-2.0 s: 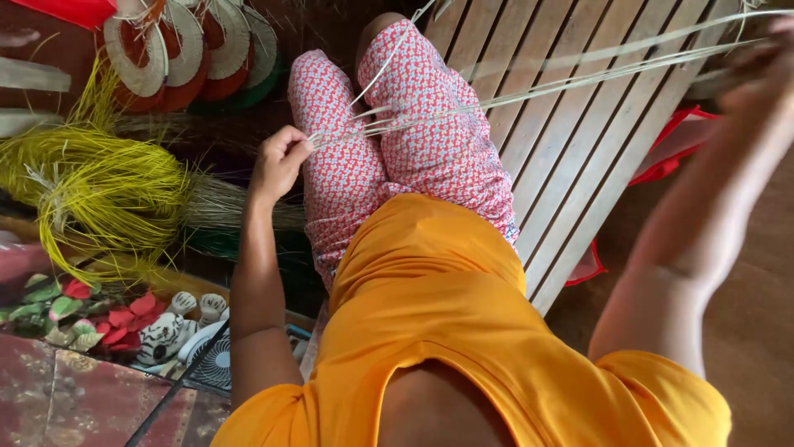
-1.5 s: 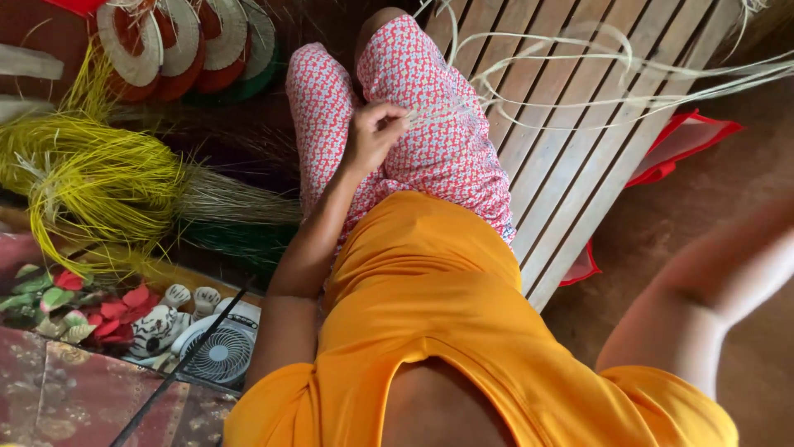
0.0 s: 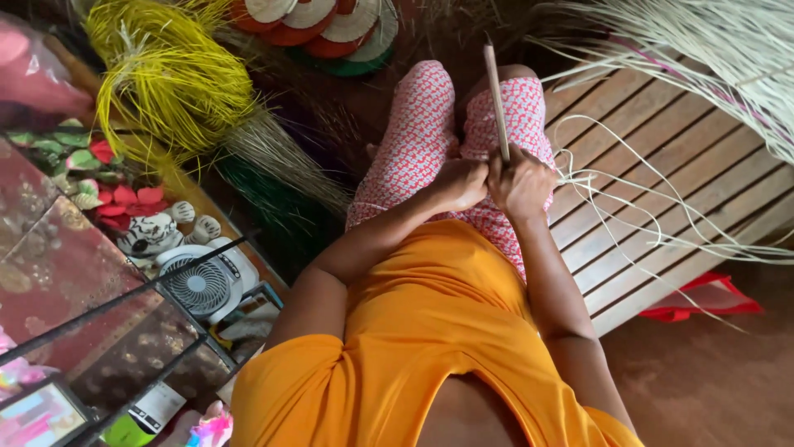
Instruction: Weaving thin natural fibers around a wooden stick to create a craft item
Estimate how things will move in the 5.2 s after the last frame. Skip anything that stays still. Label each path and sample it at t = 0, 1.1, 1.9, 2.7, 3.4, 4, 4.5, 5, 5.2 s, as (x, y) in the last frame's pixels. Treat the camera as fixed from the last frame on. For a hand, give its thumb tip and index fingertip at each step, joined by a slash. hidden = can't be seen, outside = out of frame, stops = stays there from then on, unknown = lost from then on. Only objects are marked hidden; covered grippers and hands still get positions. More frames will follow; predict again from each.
flat wooden stick: (499, 109) (515, 105) (628, 136) (564, 120) (511, 109) (667, 142) (587, 117) (566, 113) (540, 108)
bunch of thin pale fiber strips: (589, 184) (591, 179) (571, 196) (612, 179) (592, 184) (566, 192) (638, 182) (612, 186) (601, 177)
left hand: (487, 180)/(483, 181) (501, 177)/(494, 181) (501, 186)/(484, 196) (497, 179)/(489, 186) (491, 186)/(479, 195) (418, 193)/(408, 198) (547, 171)/(543, 167) (513, 174)/(510, 172) (501, 151)/(502, 149)
right hand: (495, 155)/(502, 161) (503, 144)/(517, 156) (635, 153)/(609, 149) (545, 138)/(547, 166) (506, 140)/(512, 149) (659, 140)/(646, 157) (576, 126)/(572, 142) (550, 133)/(548, 153) (531, 133)/(535, 145)

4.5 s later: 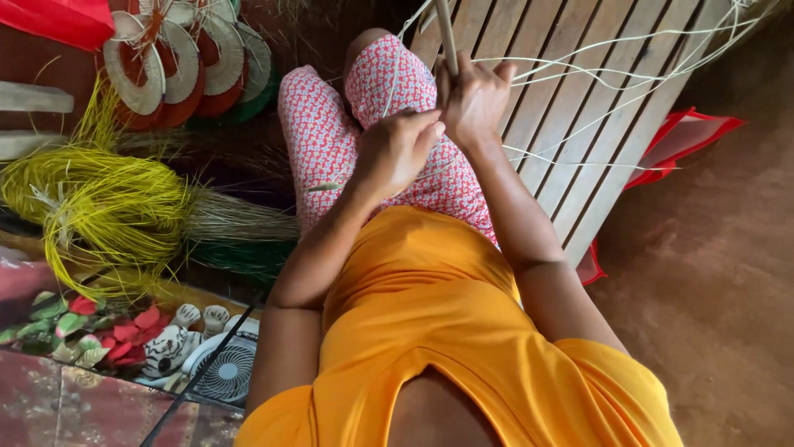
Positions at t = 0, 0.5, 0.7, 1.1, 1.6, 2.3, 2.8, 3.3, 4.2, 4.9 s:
flat wooden stick: (449, 47) (424, 56) (398, 64) (389, 66) (532, 31) (374, 90) (398, 72) (531, 33) (403, 68) (536, 25)
bunch of thin pale fiber strips: (527, 87) (508, 102) (498, 97) (485, 94) (462, 118) (477, 104) (478, 100) (448, 127) (487, 92) (452, 113)
left hand: (434, 125)/(429, 122) (413, 140)/(410, 139) (395, 122)/(395, 119) (398, 131)/(376, 143) (378, 184)/(349, 194) (388, 154)/(373, 163) (387, 168)/(370, 185) (331, 213)/(305, 224) (393, 136)/(386, 148) (352, 178)/(350, 184)
right hand: (443, 62)/(451, 78) (420, 84)/(433, 103) (404, 93)/(417, 101) (383, 84)/(400, 100) (523, 25)/(523, 47) (375, 122)/(387, 130) (395, 91)/(400, 102) (520, 34)/(519, 53) (400, 90)/(411, 101) (526, 22)/(524, 36)

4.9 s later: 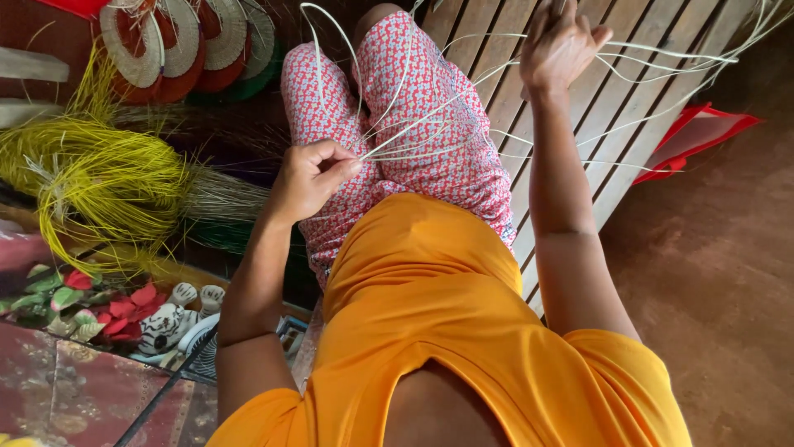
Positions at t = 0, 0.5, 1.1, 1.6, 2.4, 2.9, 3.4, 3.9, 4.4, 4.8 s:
flat wooden stick: (557, 10) (384, 59) (509, 21) (443, 36) (508, 19) (449, 53) (394, 59) (492, 26) (468, 36) (409, 55)
bunch of thin pale fiber strips: (465, 99) (489, 80) (452, 101) (511, 82) (457, 102) (505, 90) (490, 86) (447, 103) (448, 115) (493, 92)
left hand: (359, 164)/(357, 169) (383, 125)/(377, 135) (350, 170)/(346, 178) (362, 99)/(372, 92) (388, 160)/(388, 167) (389, 141)/(385, 153) (392, 136)/(387, 145) (356, 179)/(352, 187) (310, 118)/(288, 62) (410, 130)/(404, 141)
right hand: (546, 6)/(544, 21) (379, 90)/(393, 108) (501, 23)/(498, 43) (439, 41)/(444, 47) (500, 22)/(499, 29) (447, 73)/(433, 76) (391, 86)/(394, 98) (480, 27)/(480, 44) (466, 50)/(468, 64) (410, 80)/(425, 90)

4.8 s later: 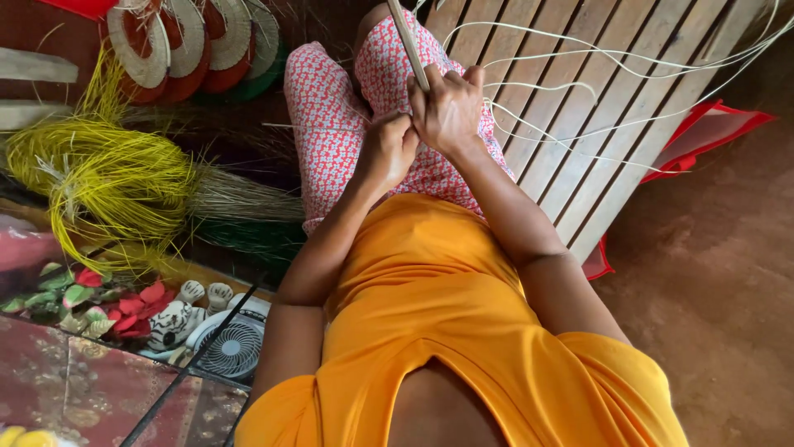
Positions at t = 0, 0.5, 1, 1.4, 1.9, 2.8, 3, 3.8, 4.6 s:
flat wooden stick: (411, 52) (516, 18) (593, 13) (523, 21) (395, 60) (566, 76) (505, 73) (490, 56) (369, 84)
bunch of thin pale fiber strips: (496, 89) (467, 108) (489, 108) (472, 102) (491, 98) (466, 104) (457, 116) (451, 89) (484, 85)
left hand: (412, 128)/(406, 139) (407, 174)/(404, 184) (376, 199)/(375, 207) (363, 158)/(359, 170) (394, 139)/(388, 152) (374, 161)/(374, 156) (402, 165)/(400, 171) (397, 131)/(392, 137) (402, 136)/(402, 132)
right hand: (412, 78)/(427, 88) (504, 20)/(508, 43) outside/(585, 27) (513, 37)/(508, 42) (400, 83)/(408, 92) (574, 18)/(567, 37) (486, 73)/(483, 81) (463, 63)/(463, 78) (386, 109)/(406, 112)

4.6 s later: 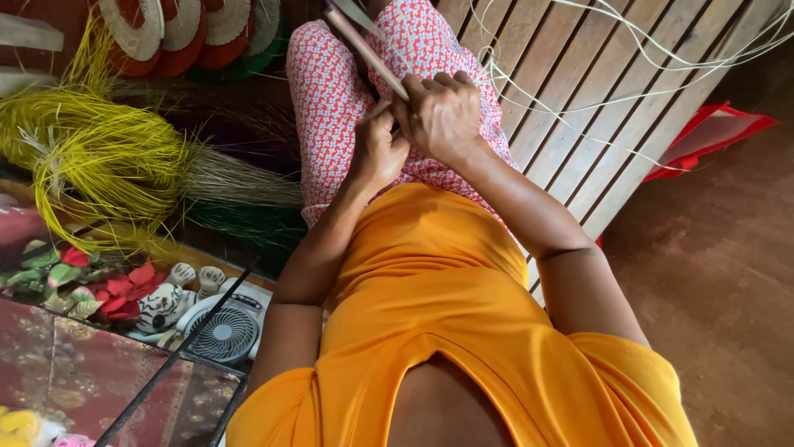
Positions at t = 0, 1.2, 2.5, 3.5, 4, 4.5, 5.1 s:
flat wooden stick: (378, 68) (481, 77) (569, 44) (417, 63) (566, 40) (456, 53) (454, 70)
bunch of thin pale fiber strips: (496, 75) (467, 101) (485, 110) (511, 100) (473, 103) (524, 91) (522, 82)
left hand: (409, 125)/(410, 120) (406, 132)/(399, 141) (373, 183)/(365, 193) (407, 143)/(393, 157) (334, 170)/(324, 181) (436, 112)/(442, 108) (430, 126)/(425, 124)
right hand: (394, 96)/(415, 100) (472, 61)/(465, 77) (573, 9)/(567, 34) (416, 78)/(428, 92) (569, 6)/(561, 30) (449, 52)/(460, 64) (438, 68)/(456, 91)

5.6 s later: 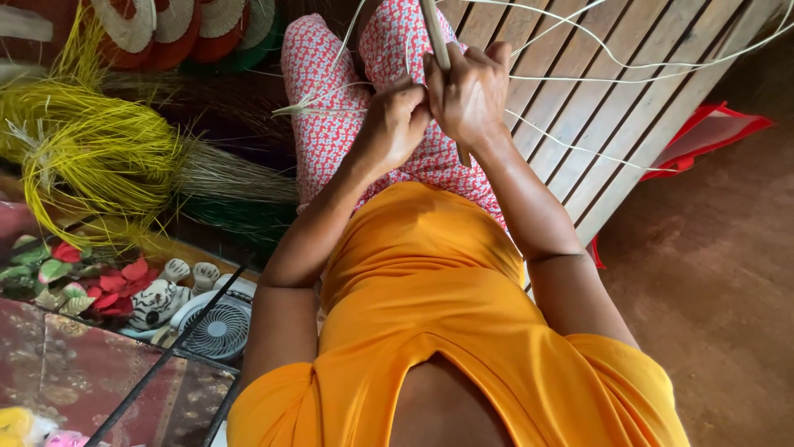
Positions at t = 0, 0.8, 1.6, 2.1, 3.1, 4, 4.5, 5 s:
flat wooden stick: (442, 56) (500, 58) (502, 40) (524, 36) (458, 48) (603, 35) (428, 59) (575, 33)
bunch of thin pale fiber strips: (515, 77) (469, 78) (462, 85) (469, 74) (529, 87) (500, 90) (511, 82) (500, 92)
left hand: (426, 101)/(418, 113) (406, 107)/(396, 122) (413, 127)/(395, 144) (314, 71)/(298, 20) (434, 98)/(432, 109) (370, 158)/(365, 164) (422, 116)/(415, 121) (385, 167)/(382, 171)
right hand: (428, 54)/(444, 72) (496, 27)/(477, 39) (499, 3)/(501, 30) (520, 14)/(520, 29) (450, 44)/(461, 55) (614, 0)/(596, 35) (420, 74)/(435, 91) (580, 9)/(573, 25)

